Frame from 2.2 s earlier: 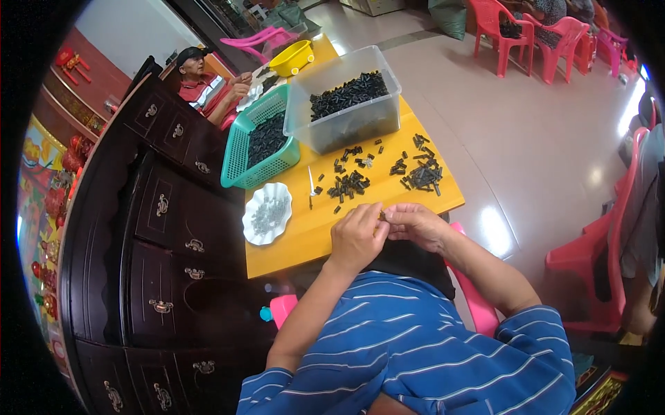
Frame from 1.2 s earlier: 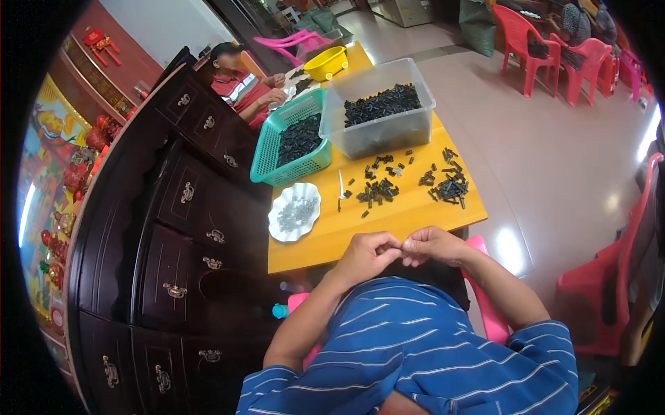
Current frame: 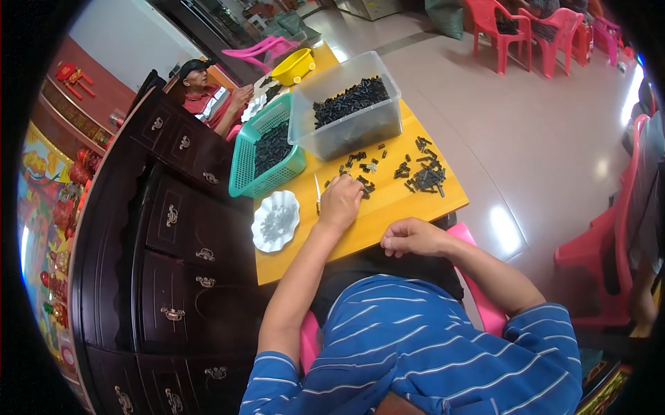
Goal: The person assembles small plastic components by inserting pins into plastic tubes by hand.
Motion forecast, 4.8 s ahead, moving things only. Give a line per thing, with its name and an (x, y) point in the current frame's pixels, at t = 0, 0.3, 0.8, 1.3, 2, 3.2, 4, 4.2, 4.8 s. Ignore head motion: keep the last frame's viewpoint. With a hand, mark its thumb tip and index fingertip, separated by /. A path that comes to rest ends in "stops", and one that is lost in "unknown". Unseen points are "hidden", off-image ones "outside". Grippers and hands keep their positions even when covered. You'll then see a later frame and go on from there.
small black plastic tube: hidden (366, 193) (394, 210) (396, 217) (388, 210) (385, 223) stops
left hand: (361, 194)/(361, 191) (363, 196)/(365, 194) (390, 212)/(393, 208) (359, 199)/(359, 196) (381, 212)/(378, 209) (351, 160)/(355, 158) (359, 166)/(361, 164) (361, 165)/(362, 163) (359, 166)/(357, 165)
right hand: (384, 243)/(385, 249) (387, 227)/(384, 232) (398, 206)/(391, 214) (397, 207)/(396, 210) (393, 213)/(393, 221) (388, 223)/(387, 234) stops

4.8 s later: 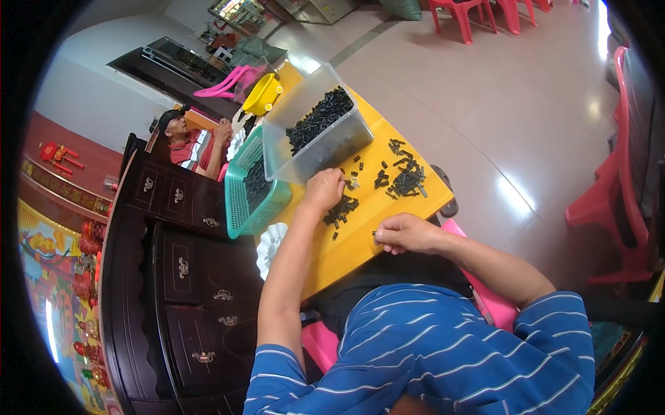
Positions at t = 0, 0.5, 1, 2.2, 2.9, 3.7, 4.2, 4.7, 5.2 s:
left hand: (342, 182)/(339, 181) (333, 185)/(329, 184) (361, 237)/(358, 234) (365, 245)/(362, 242) (366, 248)/(368, 242) (372, 247)/(373, 243) (365, 243)/(365, 239) (368, 247)/(372, 242) (367, 242)/(371, 240)

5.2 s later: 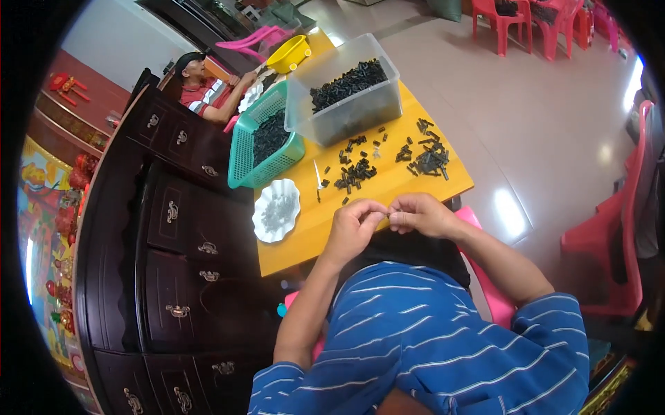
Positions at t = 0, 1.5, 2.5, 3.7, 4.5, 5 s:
left hand: (379, 213)/(383, 211) (387, 218)/(387, 205) (394, 212)/(394, 204) (396, 217)/(395, 205) (387, 216)/(379, 200) (392, 223)/(389, 209)
right hand: (390, 217)/(389, 220) (393, 201)/(389, 206) (393, 206)/(388, 215) (397, 206)/(392, 210) (399, 203)/(398, 202) (401, 215)/(400, 214)

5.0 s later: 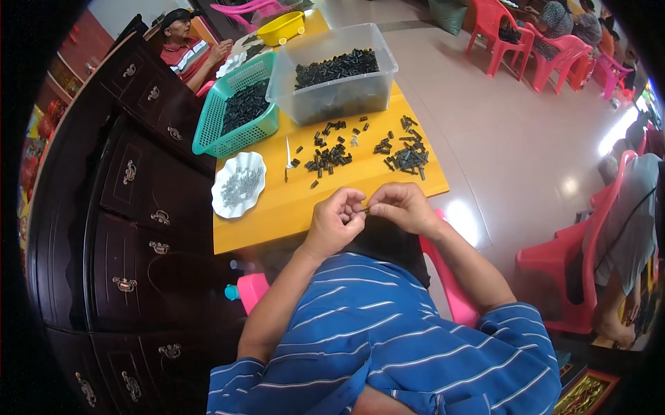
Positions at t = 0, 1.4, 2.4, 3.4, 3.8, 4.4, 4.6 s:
left hand: (363, 215)/(362, 199) (366, 207)/(363, 192) (369, 211)/(365, 198) (307, 188)/(306, 186) (342, 167)/(341, 156) (352, 155)/(350, 155) (368, 189)/(367, 186)
right hand: (372, 207)/(371, 206) (371, 192)/(361, 200) (370, 196)/(361, 211) (359, 225)/(358, 231) (361, 217)/(359, 222) (367, 198)/(361, 202) (377, 180)/(369, 190)

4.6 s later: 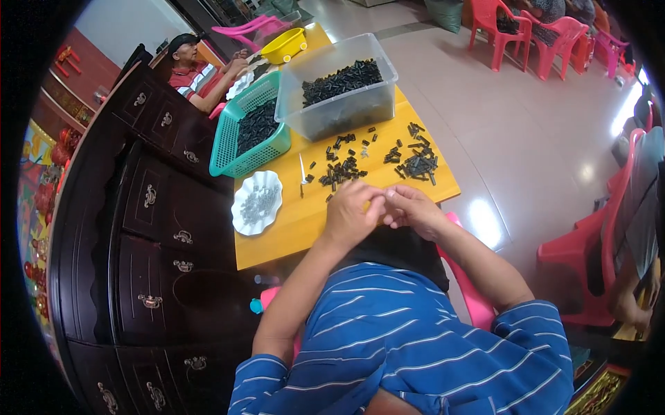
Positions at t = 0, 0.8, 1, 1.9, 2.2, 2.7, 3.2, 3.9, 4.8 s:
small black plastic tube: (386, 195) (384, 207) (381, 208) (381, 197) stops
left hand: (380, 199)/(379, 196) (349, 189)/(348, 181) (356, 186)/(353, 180) (376, 194)/(378, 191) (367, 168)/(366, 164) (359, 155)/(357, 154) (358, 153)/(355, 153) (376, 202)/(372, 197) (375, 202)/(373, 199)
right hand: (389, 189)/(382, 199) (385, 200)/(385, 208) (382, 204)/(382, 211) (385, 198)/(382, 204) stops

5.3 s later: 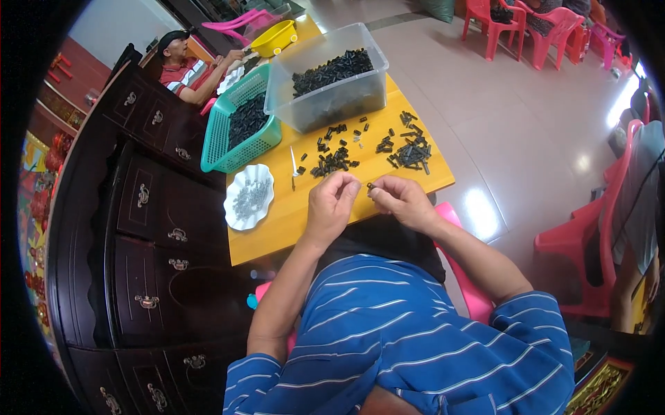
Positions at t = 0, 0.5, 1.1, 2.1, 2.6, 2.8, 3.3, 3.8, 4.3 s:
left hand: (356, 184)/(355, 186) (365, 191)/(366, 186) (353, 191)/(355, 186) (370, 201)/(370, 199) (369, 202)/(368, 190) (368, 202)/(369, 187) (366, 200)/(367, 183) (366, 198)/(363, 181) (370, 196)/(370, 185)
right hand: (373, 191)/(373, 199) (373, 193)/(373, 202) (376, 190)/(375, 197) (377, 189)/(379, 188) (379, 182)/(377, 188) (383, 178)/(380, 185) (380, 188)/(380, 196) (382, 190)/(380, 201) (384, 185)/(382, 194)

